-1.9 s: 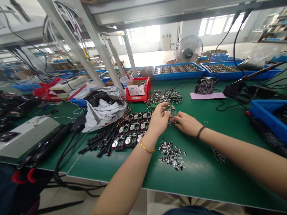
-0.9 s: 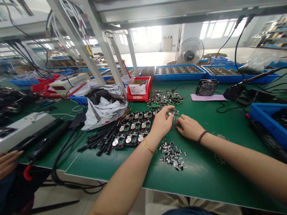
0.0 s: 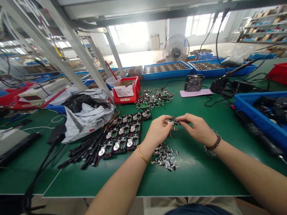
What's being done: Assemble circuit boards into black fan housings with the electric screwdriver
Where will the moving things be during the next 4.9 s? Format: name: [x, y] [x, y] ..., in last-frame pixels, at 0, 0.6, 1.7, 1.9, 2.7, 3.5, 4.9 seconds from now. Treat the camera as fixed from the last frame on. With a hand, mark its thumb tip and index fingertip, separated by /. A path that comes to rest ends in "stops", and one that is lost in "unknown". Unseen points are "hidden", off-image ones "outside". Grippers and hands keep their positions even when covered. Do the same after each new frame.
small green circuit board: [174, 122] [173, 122] [173, 122] [171, 121] [162, 114] [171, 118] [167, 116]
left hand: [172, 124]/[173, 118] [172, 123]/[171, 118] [173, 119]/[169, 118] [171, 118]/[168, 117] [161, 113]/[159, 109] [167, 119]/[167, 113] [170, 117]/[163, 111]
right hand: [181, 122]/[176, 122] [179, 121]/[173, 121] [179, 123]/[172, 118] [178, 125]/[169, 118] [173, 128]/[168, 129] [179, 122]/[179, 122] [238, 117]/[232, 107]

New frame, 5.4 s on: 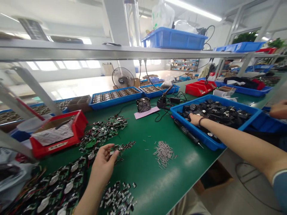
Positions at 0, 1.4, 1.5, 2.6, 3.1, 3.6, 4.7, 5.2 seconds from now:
small green circuit board: [117, 150] [140, 214] outside [160, 201] [156, 191] [160, 194] [102, 167] [100, 168]
black fan housing with silver disc: hidden hidden [188, 113] [153, 198] [154, 196] [158, 198] [101, 171] [98, 172]
left hand: [121, 148]/[114, 145] outside/[134, 196] outside/[131, 201] [146, 211]/[145, 181] [156, 208]/[150, 169] [159, 211]/[157, 190] [103, 180]/[101, 170] [105, 139]/[107, 132]
right hand: [187, 122]/[189, 119] [184, 118]/[188, 117] [186, 115]/[190, 112] [170, 211]/[160, 194] [162, 195]/[155, 183] [167, 196]/[158, 187] [175, 200]/[167, 187] unknown

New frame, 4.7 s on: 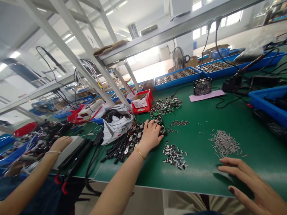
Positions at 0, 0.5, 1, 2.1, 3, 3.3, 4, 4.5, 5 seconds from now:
small green circuit board: hidden hidden [157, 95] [180, 125] [172, 121] [166, 118] [174, 122] [184, 132] [185, 132]
left hand: [162, 136]/[161, 130] [164, 110]/[165, 106] [162, 95]/[160, 93] [177, 127]/[179, 121] [171, 121]/[171, 117] [165, 118]/[164, 115] [173, 122]/[173, 119] [186, 131]/[184, 128] [186, 132]/[185, 128]

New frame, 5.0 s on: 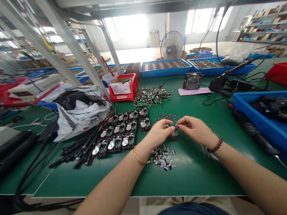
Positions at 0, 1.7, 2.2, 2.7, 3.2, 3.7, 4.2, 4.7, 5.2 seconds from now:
small green circuit board: [174, 128] outside outside [269, 198] [212, 177] [199, 170] [202, 171] [176, 199] [139, 180]
black fan housing with silver disc: hidden hidden outside [204, 161] [199, 172] [197, 173] [199, 175] [174, 205] [137, 185]
left hand: [176, 128]/[174, 124] outside outside [205, 161]/[199, 154] [199, 187]/[192, 152] [195, 181]/[193, 154] [198, 187]/[200, 167] outside/[172, 195] [131, 196]/[135, 178]
right hand: [178, 126]/[177, 126] outside outside unknown

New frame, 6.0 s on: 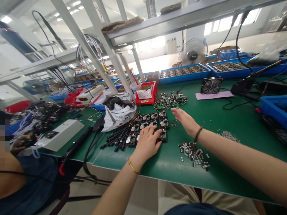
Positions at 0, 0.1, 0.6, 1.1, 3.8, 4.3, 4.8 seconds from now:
small green circuit board: hidden hidden hidden [168, 105] hidden hidden [180, 117]
left hand: [159, 141]/[162, 132] [159, 141]/[161, 132] [158, 143]/[160, 133] [157, 147]/[159, 130] unknown
right hand: [174, 108]/[168, 110] [162, 102]/[161, 105] [156, 110]/[157, 110] [165, 105]/[167, 103] unknown

